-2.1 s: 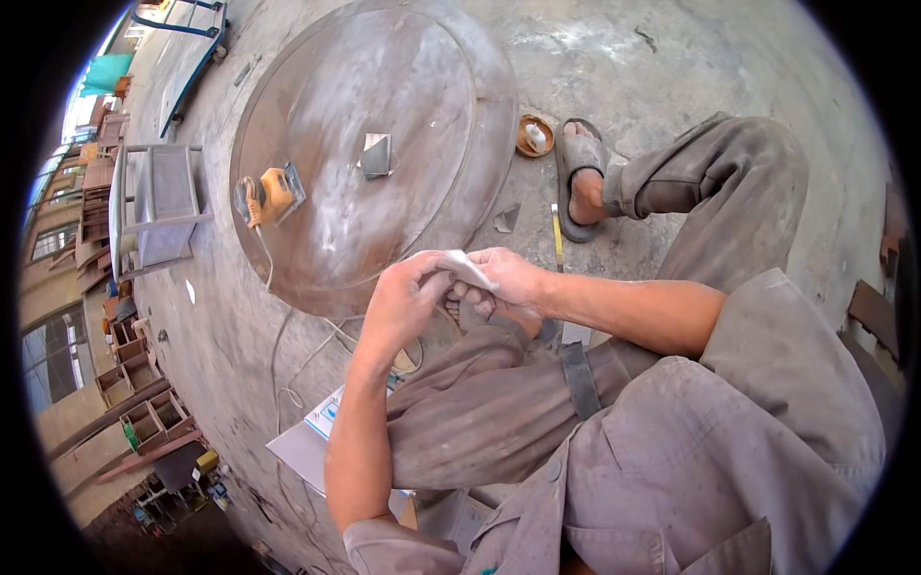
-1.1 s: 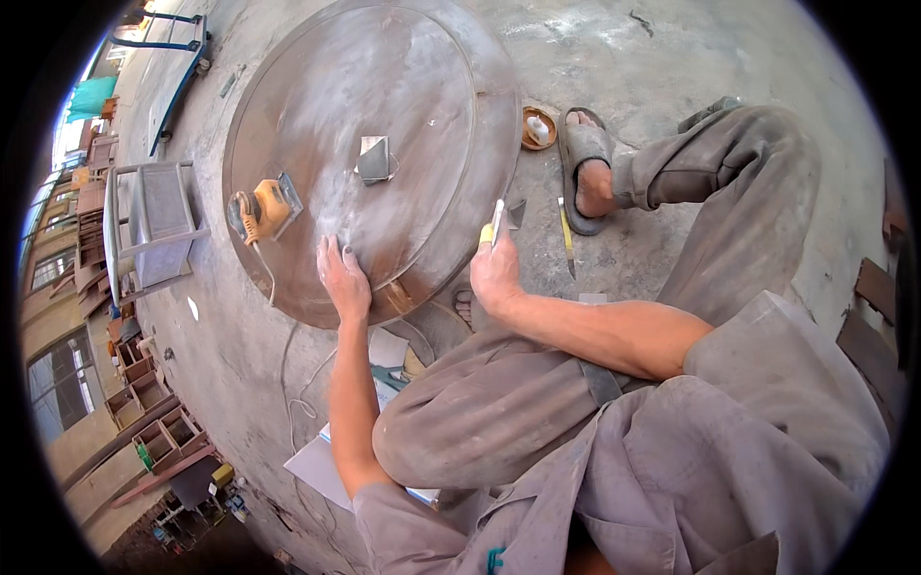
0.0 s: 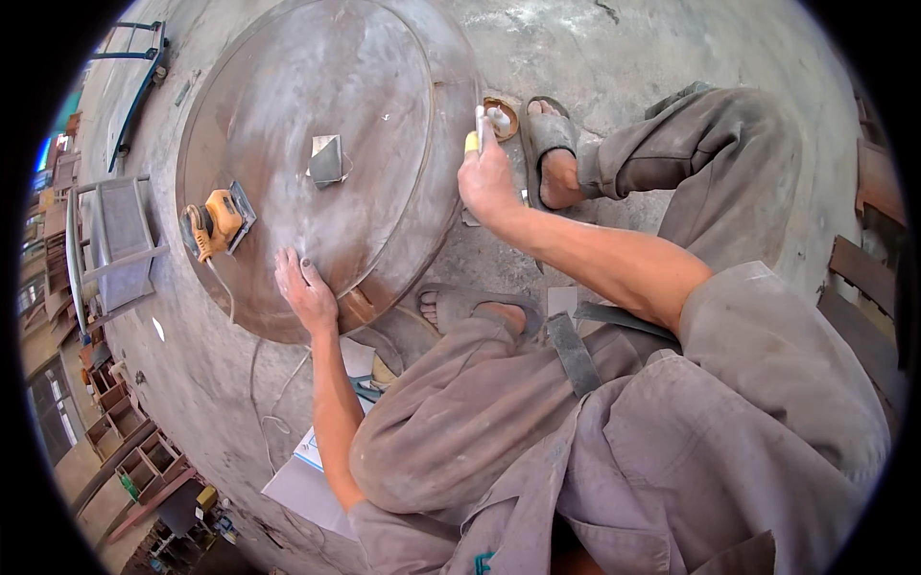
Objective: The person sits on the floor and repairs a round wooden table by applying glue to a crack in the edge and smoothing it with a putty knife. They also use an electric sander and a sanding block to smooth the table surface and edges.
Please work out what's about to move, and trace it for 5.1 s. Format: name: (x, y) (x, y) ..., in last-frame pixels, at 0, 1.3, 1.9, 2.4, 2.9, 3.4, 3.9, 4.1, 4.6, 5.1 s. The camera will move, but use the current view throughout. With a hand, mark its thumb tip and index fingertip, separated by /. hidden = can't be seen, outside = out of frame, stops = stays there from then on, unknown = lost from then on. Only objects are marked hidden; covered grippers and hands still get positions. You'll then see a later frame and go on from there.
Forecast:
folded blue and white sandpaper: (479, 126) (468, 233) (441, 269) (428, 274) (441, 251) (501, 221) (511, 228) (483, 214) stops
right hand: (464, 171)/(479, 134) (459, 227)/(443, 226) (437, 254)/(422, 263) (419, 255)/(416, 262) (431, 224)/(420, 230) (496, 220)/(490, 230) (544, 213)/(483, 226) (518, 194)/(461, 227) (510, 193)/(454, 229) (509, 206)/(445, 244)

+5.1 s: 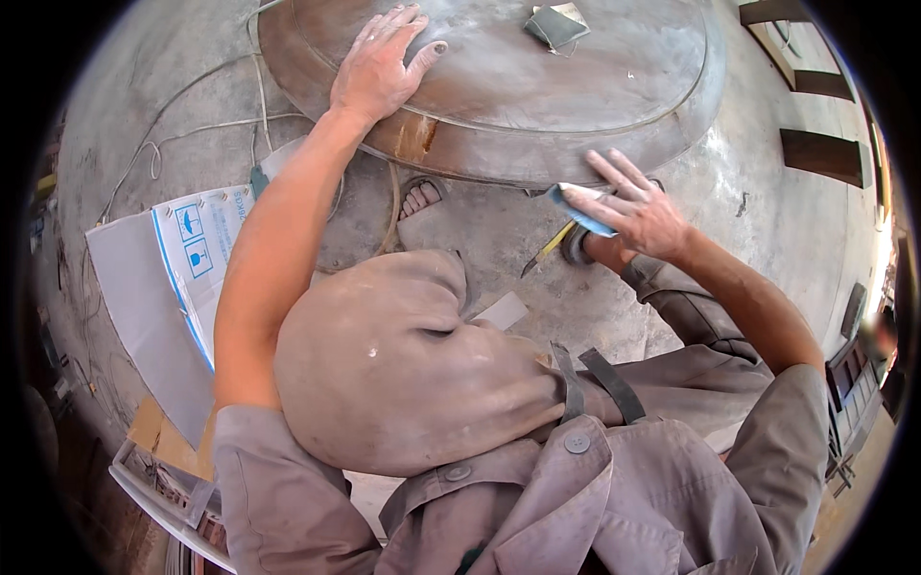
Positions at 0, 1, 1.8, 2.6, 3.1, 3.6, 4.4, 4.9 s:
folded blue and white sandpaper: (583, 208) (547, 207) (587, 213) (443, 196) (426, 190) (564, 209) (568, 188) (641, 167)
left hand: (436, 48)/(423, 20) (438, 48)/(424, 19) (442, 44)/(430, 16) (444, 44)/(432, 19) (438, 46)/(425, 22) (435, 45)/(423, 17) (418, 42)/(419, 20) (414, 45)/(413, 20)
right hand: (599, 225)/(546, 190) (578, 218)/(529, 187) (602, 219)/(566, 191) (471, 208)/(428, 172) (467, 206)/(423, 168) (580, 220)/(538, 186) (534, 199)/(588, 186) (624, 167)/(641, 156)

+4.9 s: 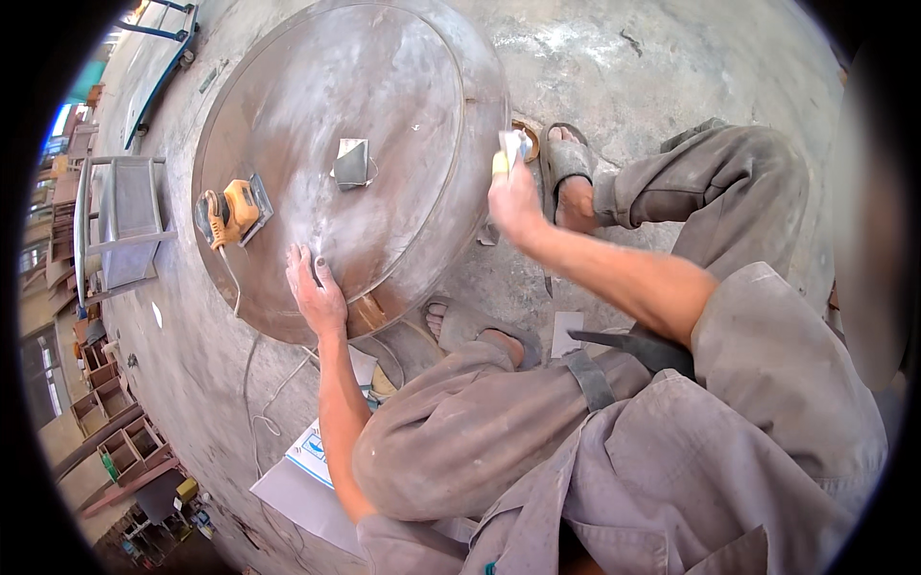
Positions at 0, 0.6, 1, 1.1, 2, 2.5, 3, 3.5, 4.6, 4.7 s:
folded blue and white sandpaper: (512, 149) (513, 156) (501, 193) (495, 231) (534, 161) (544, 145) (536, 159) (511, 211) (503, 226) (502, 229)
right hand: (501, 168)/(505, 140) (502, 185)/(513, 140) (496, 223)/(499, 173) (496, 255)/(495, 208) (523, 155)/(524, 149) (529, 143)/(530, 139) (519, 151)/(526, 152) (497, 201)/(507, 204) (491, 210)/(501, 211) (486, 220)/(496, 221)

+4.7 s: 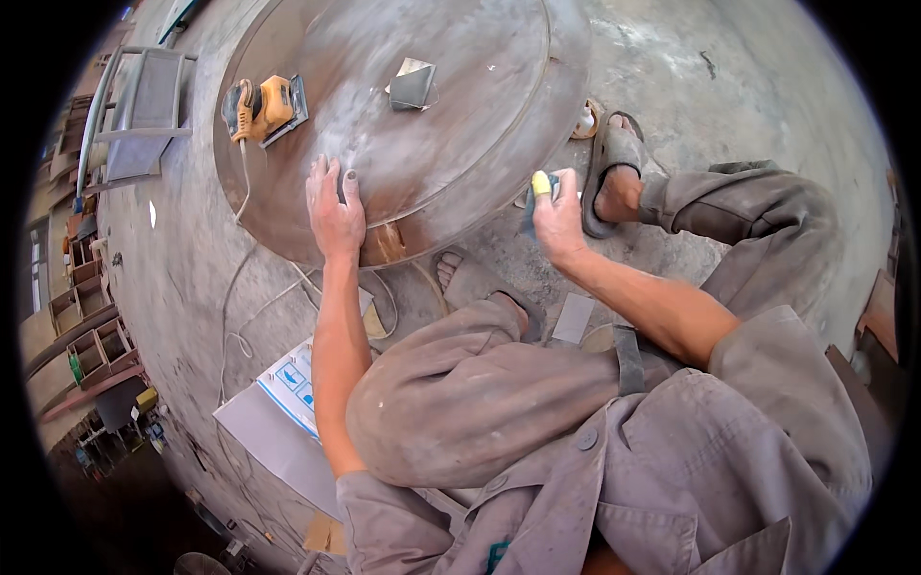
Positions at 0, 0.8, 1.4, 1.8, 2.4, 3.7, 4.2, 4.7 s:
folded blue and white sandpaper: (543, 196) (485, 258) (438, 277) (472, 268) (457, 255) (470, 234) (457, 242) (435, 260)
left hand: (348, 175)/(335, 160) (346, 179)/(332, 164) (431, 270)/(423, 264) (459, 252)/(457, 252) (444, 232)/(444, 241) (405, 244)/(416, 219) (437, 241)/(427, 230) (427, 253)/(436, 241)
right hand: (530, 182)/(538, 185) (478, 232)/(488, 235) (423, 254)/(417, 250) (488, 73)/(469, 49) stops

